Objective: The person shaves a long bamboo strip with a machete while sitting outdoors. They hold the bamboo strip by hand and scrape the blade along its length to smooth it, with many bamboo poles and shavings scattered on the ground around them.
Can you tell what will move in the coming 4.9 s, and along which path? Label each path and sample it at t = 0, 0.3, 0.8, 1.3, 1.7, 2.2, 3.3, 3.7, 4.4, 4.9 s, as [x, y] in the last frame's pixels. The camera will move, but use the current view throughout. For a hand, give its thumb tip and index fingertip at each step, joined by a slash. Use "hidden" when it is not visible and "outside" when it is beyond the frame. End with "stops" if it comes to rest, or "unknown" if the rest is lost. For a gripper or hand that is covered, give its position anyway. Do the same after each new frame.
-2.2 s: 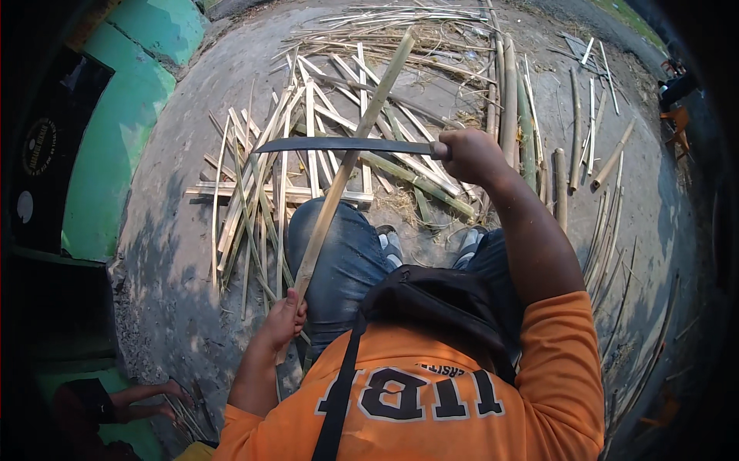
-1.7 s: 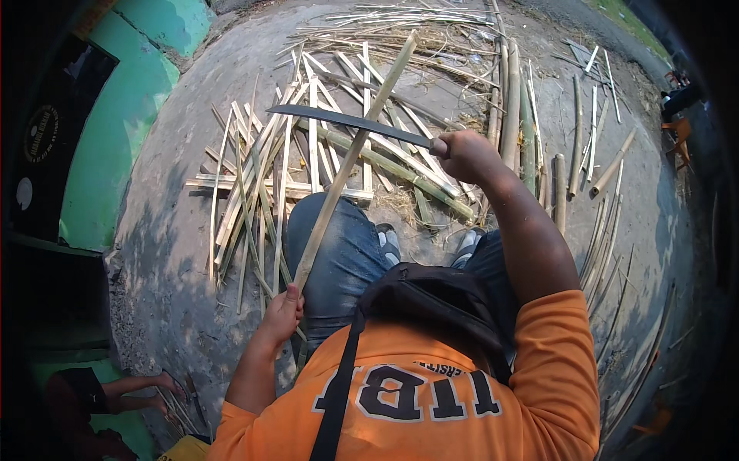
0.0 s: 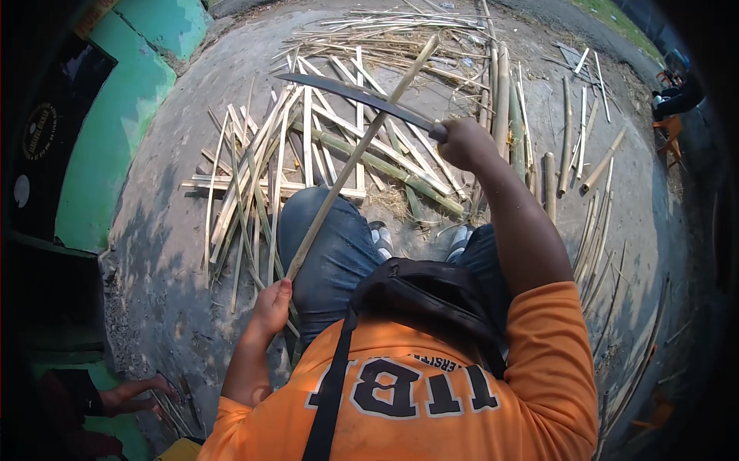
long bamboo strip: [344, 176] [346, 172] [341, 160] [340, 159] [340, 160] [340, 157] [344, 154] [344, 170] [351, 162] [355, 160]
machete: [376, 104] [414, 65] [414, 60] [423, 49] [431, 49] [421, 50] [367, 111] [383, 95] [406, 83] [379, 95]
right hand: [443, 140]/[440, 137] [453, 127]/[456, 120] [447, 120]/[453, 116] [449, 117]/[456, 116] [454, 112]/[461, 113] [451, 114]/[460, 115] [433, 144]/[439, 136] [438, 140]/[439, 139] [462, 129]/[460, 127] [450, 124]/[452, 127]

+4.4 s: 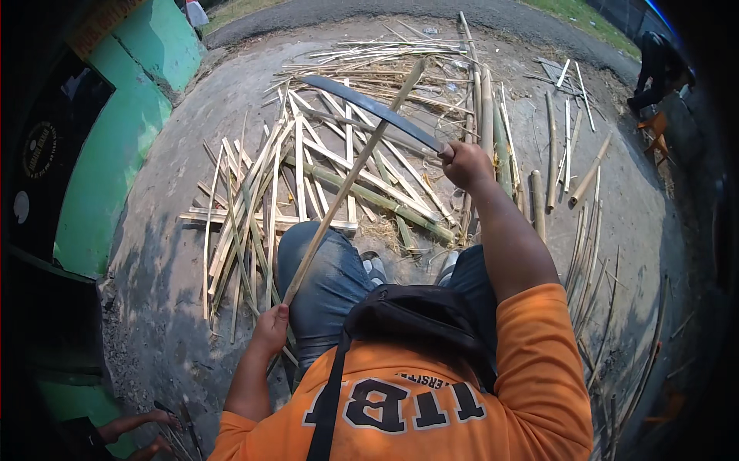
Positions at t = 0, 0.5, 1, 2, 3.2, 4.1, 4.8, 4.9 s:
long bamboo strip: [339, 196] [344, 194] [346, 196] [379, 205] [386, 200] [337, 194] [364, 154] [370, 158]
machete: [388, 115] [362, 129] [465, 92] [532, 74] [513, 67] [541, 90] [519, 72] [505, 68]
left hand: [287, 303]/[287, 316] [286, 301]/[288, 322] [291, 305]/[286, 318] [290, 315]/[279, 322] [283, 318]/[272, 323] [270, 318]/[264, 329] [303, 290]/[297, 293] [314, 282]/[308, 285]
right hand: [444, 157]/[442, 154] [430, 153]/[434, 156] [474, 147]/[479, 147] [500, 106]/[493, 109] [489, 108]/[491, 122] [505, 116]/[509, 123] [474, 101]/[469, 98] [466, 102]/[459, 96]

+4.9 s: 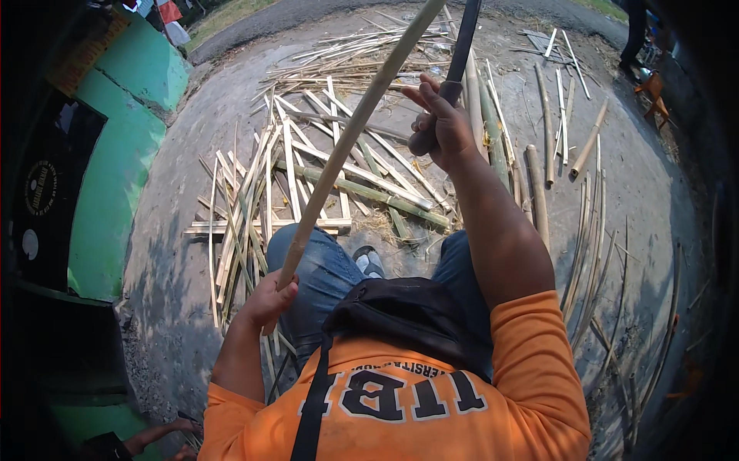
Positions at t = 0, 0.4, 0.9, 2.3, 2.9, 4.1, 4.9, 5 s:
long bamboo strip: [339, 154] [359, 170] [347, 191] [342, 173] [300, 199] [308, 225] [307, 234] [309, 231]
machete: [465, 39] [456, 51] [449, 59] [439, 47] [288, 173] [298, 209] stops
left hand: [295, 284]/[293, 287] [323, 278]/[320, 278] [285, 338]/[274, 318] [303, 318]/[289, 324] [272, 313]/[289, 334] [281, 312]/[290, 331] stops
right hand: [426, 81]/[423, 77] [412, 91]/[409, 87] [408, 93]/[409, 91] [403, 94]/[396, 93] [361, 181]/[372, 173] [371, 206]/[374, 204] [379, 207]/[373, 205] [379, 206]/[377, 204]

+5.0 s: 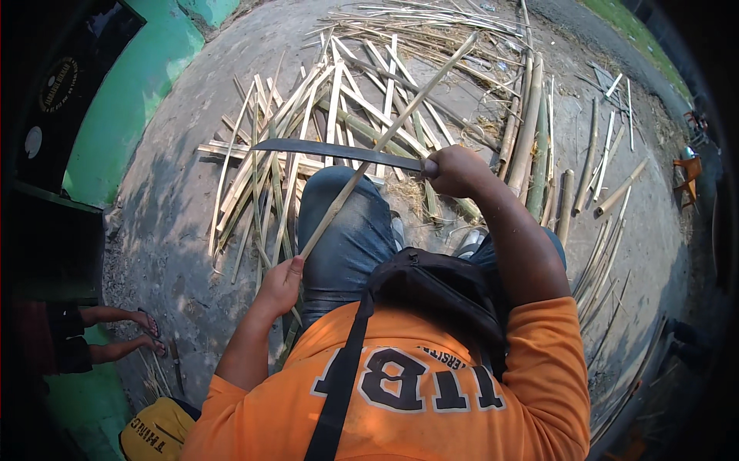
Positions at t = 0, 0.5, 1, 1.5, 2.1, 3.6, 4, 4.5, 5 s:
machete: [356, 153] [344, 159] [342, 162] [354, 149] [343, 153] [351, 149] [340, 155] [352, 134] [348, 150]
right hand: [438, 175]/[434, 172] [422, 185]/[430, 172] [423, 171]/[429, 172] [430, 168]/[432, 166] [431, 168]/[428, 165] [440, 170]/[437, 167] [430, 172]/[426, 168] [437, 163]/[437, 163] [433, 175]/[430, 170]

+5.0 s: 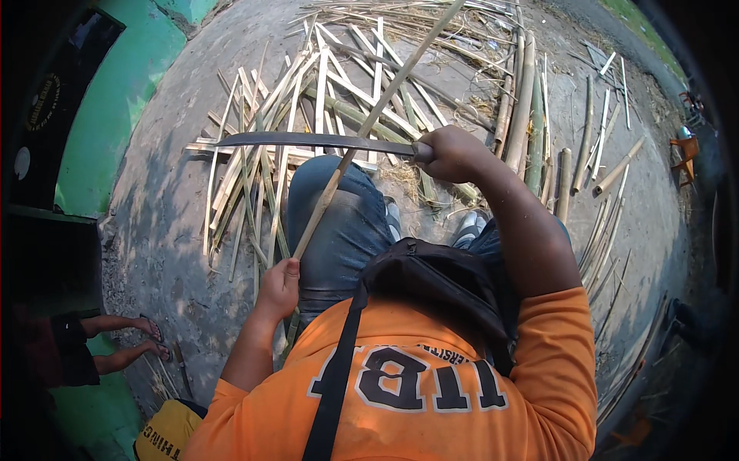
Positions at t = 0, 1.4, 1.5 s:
machete: [335, 141] [329, 132] [319, 141]

